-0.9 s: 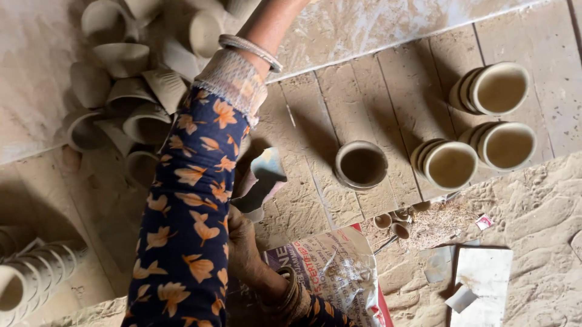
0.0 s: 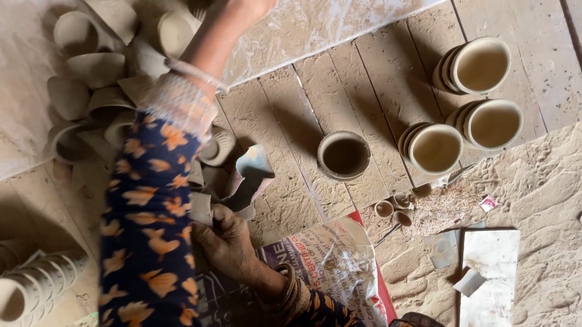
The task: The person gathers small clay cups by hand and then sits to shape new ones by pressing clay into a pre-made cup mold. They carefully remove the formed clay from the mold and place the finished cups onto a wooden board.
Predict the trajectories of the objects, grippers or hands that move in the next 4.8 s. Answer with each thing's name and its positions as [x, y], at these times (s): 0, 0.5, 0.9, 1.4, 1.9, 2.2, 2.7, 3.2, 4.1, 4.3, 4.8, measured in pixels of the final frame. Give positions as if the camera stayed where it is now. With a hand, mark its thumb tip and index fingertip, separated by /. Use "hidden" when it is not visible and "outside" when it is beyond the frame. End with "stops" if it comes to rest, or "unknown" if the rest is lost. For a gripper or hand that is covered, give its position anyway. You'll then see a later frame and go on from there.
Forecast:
ribbed clay cup: hidden [256, 175] outside outside outside [303, 287] [307, 249] [339, 244] [328, 302] [325, 319] outside
dusty piece of sandpaper: [200, 209] [246, 210] [323, 286] outside [256, 321] outside [285, 324] outside outside outside outside
right hand: [197, 225]/[194, 225] [264, 212]/[266, 212] [321, 294]/[371, 271] outside/[302, 309] outside/[279, 326] [333, 289]/[292, 260] [311, 268]/[292, 253] [341, 236]/[349, 229] outside/[289, 311] [292, 308]/[296, 285] outside/[278, 310]

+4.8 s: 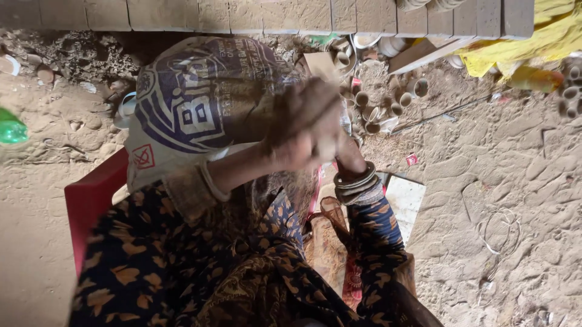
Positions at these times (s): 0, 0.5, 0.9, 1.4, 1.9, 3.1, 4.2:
ribbed clay cup: [313, 123] [305, 108] [316, 109] [329, 109] [332, 110] [339, 107] [356, 94]
dusty piece of sandpaper: [320, 132] [293, 111] [309, 74] [272, 59] [324, 124] [317, 134] [341, 104]
left hand: [321, 87]/[320, 75] [312, 73]/[328, 84] [324, 76]/[333, 91] [254, 80]/[253, 70] [326, 118]/[329, 109] [321, 123]/[325, 102] [352, 117]/[359, 113]
right hand: [298, 105]/[298, 95] [303, 106]/[303, 98] [301, 103]/[301, 99] [352, 89]/[324, 83] [318, 106]/[328, 88] [358, 82]/[338, 78] [344, 99]/[377, 89]

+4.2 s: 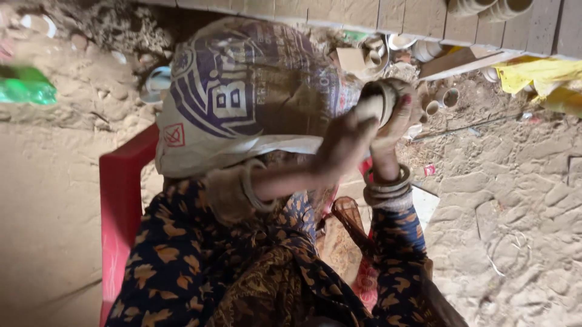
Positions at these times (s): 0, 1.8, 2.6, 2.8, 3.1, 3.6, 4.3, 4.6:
ribbed clay cup: [382, 103] [371, 85] [362, 118] [350, 119] [353, 115] [337, 106] stops
dusty piece of sandpaper: [366, 111] [302, 74] [311, 89] [314, 112] [324, 116] [302, 93] [328, 116] [298, 94]
left hand: [376, 125]/[383, 122] [293, 75]/[320, 63] [346, 121]/[354, 106] [347, 125]/[367, 121] [342, 134]/[359, 114] [332, 136]/[334, 104] [348, 128]/[354, 117] [342, 146]/[339, 124]
right hand: [369, 106]/[404, 100] [372, 83]/[359, 69] [387, 95]/[356, 92] [356, 103]/[349, 99] [342, 108]/[362, 89] [323, 117]/[333, 94] [355, 87]/[341, 85] [341, 97]/[340, 88]

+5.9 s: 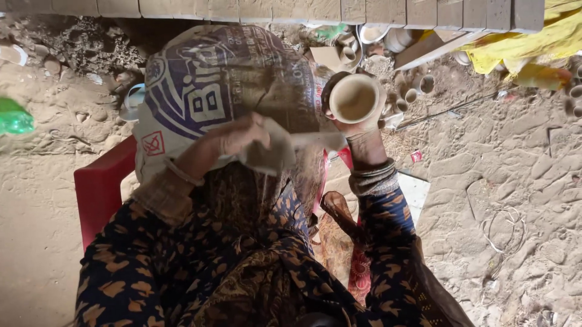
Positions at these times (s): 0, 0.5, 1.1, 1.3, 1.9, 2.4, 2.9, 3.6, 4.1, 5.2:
ribbed clay cup: [354, 99] [350, 101] [337, 116] [335, 109] hidden hidden hidden [293, 126] [296, 102] [339, 121]
dusty piece of sandpaper: [270, 148] [281, 181] [291, 194] [284, 201] [301, 113] [303, 109] [301, 132] [284, 123] [266, 110] [267, 122]
left hand: [269, 141]/[275, 139] [278, 186]/[293, 177] [291, 193]/[298, 176] [283, 199]/[295, 187] [338, 128]/[348, 114] [328, 132]/[338, 110] [326, 167]/[336, 153] [301, 93]/[308, 80] [246, 76]/[266, 78] [247, 102]/[265, 82]
right hand: [383, 79]/[343, 74] [380, 81]/[345, 76] [353, 82]/[321, 99] [350, 80]/[326, 88] [349, 79]/[329, 105] [299, 119]/[305, 124] [304, 120]/[302, 118] [293, 121]/[287, 113] [303, 106]/[309, 89] [361, 91]/[322, 98]

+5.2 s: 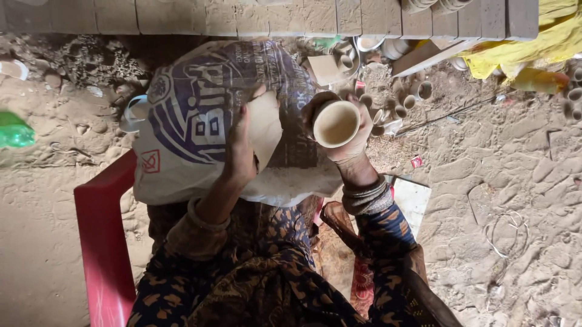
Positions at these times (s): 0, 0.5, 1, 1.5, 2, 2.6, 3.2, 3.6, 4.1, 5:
ribbed clay cup: [336, 124] [326, 123] [318, 122] [311, 120] [309, 119] [315, 130] [308, 129] [325, 126] [316, 125] [319, 120]
dusty piece of sandpaper: [264, 127] [276, 117] [306, 135] [291, 117] [289, 125] [298, 139] [289, 126] [303, 132] [303, 147] [307, 136]
left hand: [243, 108]/[261, 88] [305, 128]/[306, 116] [314, 152]/[325, 141] [317, 137]/[321, 135] [310, 137]/[313, 133] [302, 149]/[315, 135] [303, 122]/[306, 115] [307, 147]/[315, 143] [307, 132]/[311, 129] [310, 134]/[313, 131]
right hand: [358, 93]/[318, 102] [346, 102]/[318, 98] [313, 117]/[325, 103] [312, 110]/[315, 95] [312, 103]/[308, 97] [316, 113]/[310, 102] [314, 107]/[307, 104] [332, 113]/[320, 102] [323, 105]/[311, 99] [326, 105]/[311, 99]

